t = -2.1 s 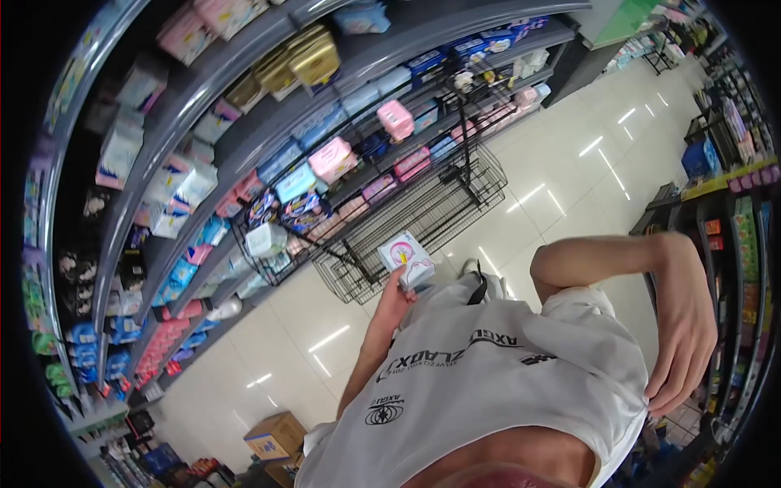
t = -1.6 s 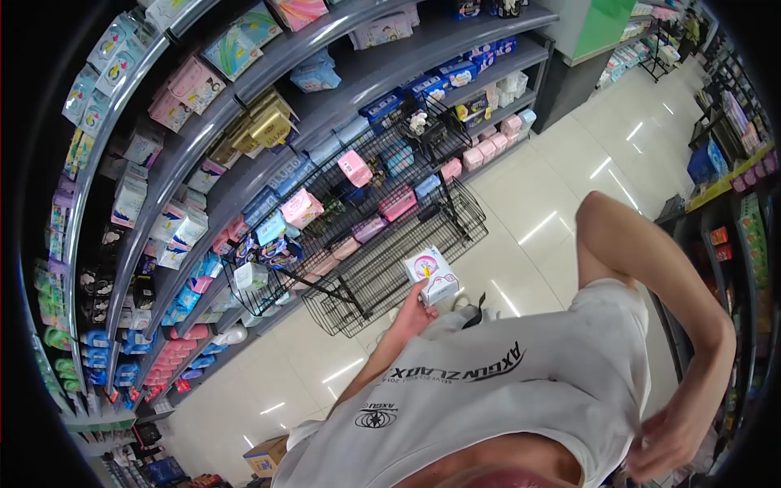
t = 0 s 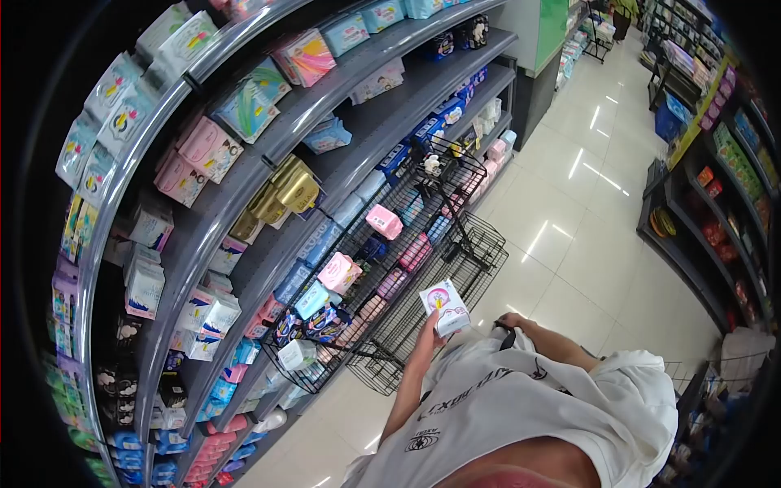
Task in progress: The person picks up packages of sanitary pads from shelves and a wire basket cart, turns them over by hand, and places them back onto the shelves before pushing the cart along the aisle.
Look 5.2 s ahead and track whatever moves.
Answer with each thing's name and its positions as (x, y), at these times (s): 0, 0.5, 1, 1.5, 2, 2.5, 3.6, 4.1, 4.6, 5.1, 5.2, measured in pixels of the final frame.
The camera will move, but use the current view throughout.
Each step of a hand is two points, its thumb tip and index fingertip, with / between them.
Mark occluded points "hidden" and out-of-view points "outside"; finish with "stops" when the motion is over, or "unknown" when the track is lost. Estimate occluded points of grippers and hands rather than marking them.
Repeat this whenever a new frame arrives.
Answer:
white ABC pad pack with pink ring: (445, 306) (488, 289) (474, 286) (472, 319) (343, 369) (356, 355) (424, 281) (369, 276) (378, 287) (441, 279) (462, 265)
left hand: (434, 312)/(449, 315) (483, 295)/(488, 300) (481, 296)/(469, 295) (458, 331)/(455, 312) (318, 386)/(337, 340) (321, 360)/(346, 327) (401, 295)/(411, 273) (355, 282)/(362, 271) (363, 288)/(380, 279) (433, 272)/(436, 269) (458, 256)/(454, 253)
right hand: (493, 324)/(494, 323) (532, 324)/(532, 321) (561, 339)/(560, 336) unknown

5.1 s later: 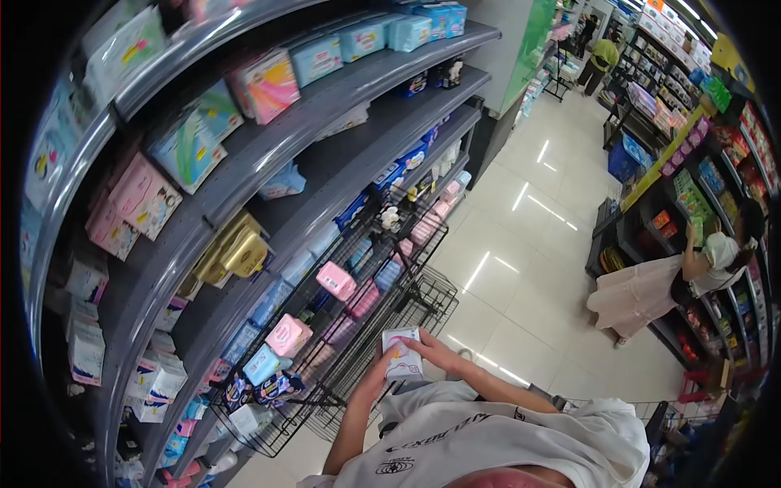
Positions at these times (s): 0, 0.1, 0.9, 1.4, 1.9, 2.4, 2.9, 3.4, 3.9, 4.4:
white ABC pad pack with pink ring: (403, 353) (424, 338) (443, 342) (360, 439) (334, 469) (297, 459) (247, 487) (230, 483) (229, 477) outside
left hand: (395, 346)/(396, 339) (422, 331)/(415, 322) (457, 358)/(430, 363) (359, 452)/(346, 457) (339, 481)/(325, 479) (301, 474)/(285, 469) outside outside/(225, 487) outside/(222, 486) outside
right hand: (405, 341)/(405, 338) (433, 325)/(429, 323) (458, 336)/(446, 338) (375, 449)/(373, 438) (350, 476)/(331, 463) (310, 462)/(294, 443) outside/(241, 470) outside/(223, 468) outside/(232, 464) outside/(229, 478)

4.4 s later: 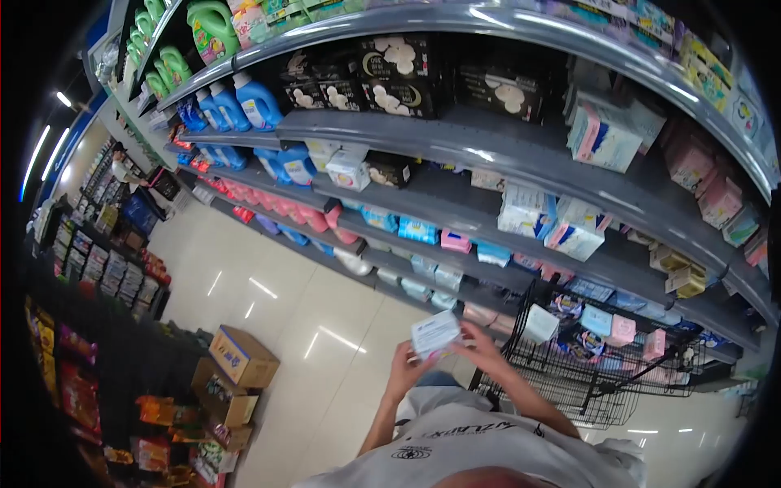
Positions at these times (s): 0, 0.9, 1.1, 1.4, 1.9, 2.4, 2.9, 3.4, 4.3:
white ABC pad pack with pink ring: (436, 334) (350, 162) stops
black wire basket cart: (598, 356) (598, 356) (598, 356) (598, 356) (592, 362) (596, 361) (595, 364) (582, 361) (588, 351)
left hand: (434, 355)/(420, 343) (347, 271)/(347, 269) (371, 367)/(371, 367) (417, 368)/(426, 359) (518, 333)/(513, 312) (511, 330)/(506, 314) (513, 322)/(508, 312) (515, 325)/(512, 317) (519, 329)/(517, 322)
right hand: (451, 348)/(457, 323) (381, 269)/(387, 253) (419, 401)/(424, 395) (477, 480)/(484, 476) (473, 473)/(476, 469) outside (571, 468)/(570, 467) (661, 362)/(664, 359) (656, 359)/(661, 363)

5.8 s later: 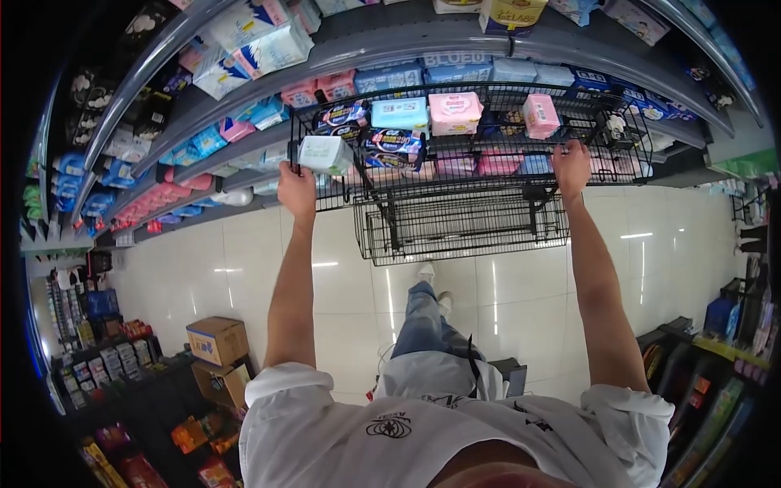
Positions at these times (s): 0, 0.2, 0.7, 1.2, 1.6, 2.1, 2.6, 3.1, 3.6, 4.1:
white and green pad pack: (325, 155) (325, 155) (325, 155) (341, 157) (403, 127) (695, 292) (587, 336) (504, 337) (397, 298) hidden
left hand: (301, 168)/(292, 167) (301, 168)/(293, 166) (320, 181)/(300, 151) (333, 175)/(329, 137) (401, 148)/(364, 117) (690, 302)/(706, 247) (584, 345)/(576, 311) (503, 358)/(490, 319) (400, 322)/(365, 280) unknown
right hand: (559, 146)/(569, 146) (559, 147)/(569, 145) (571, 151)/(574, 152) (492, 352)/(495, 349) (517, 330)/(519, 326) (704, 301)/(702, 266) (615, 312)/(606, 296) (523, 307)/(507, 305) (415, 311)/(414, 286) unknown

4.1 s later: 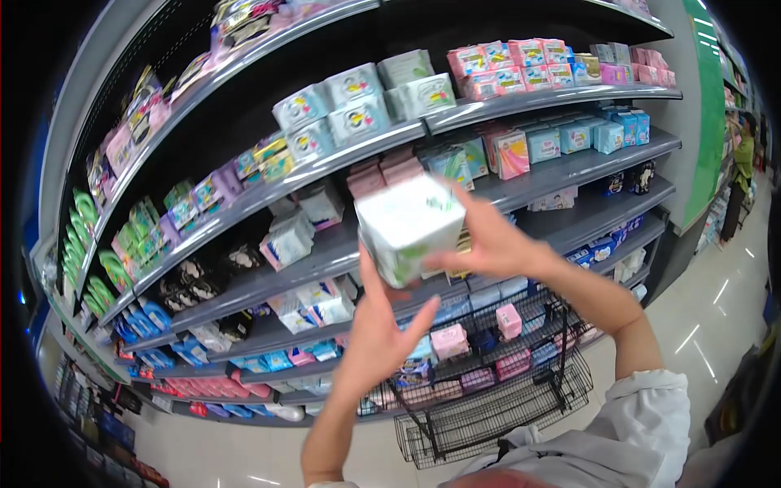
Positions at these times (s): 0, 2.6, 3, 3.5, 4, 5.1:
black wire basket cart: (478, 366) hidden (505, 354) (511, 345) (520, 340) (517, 347)

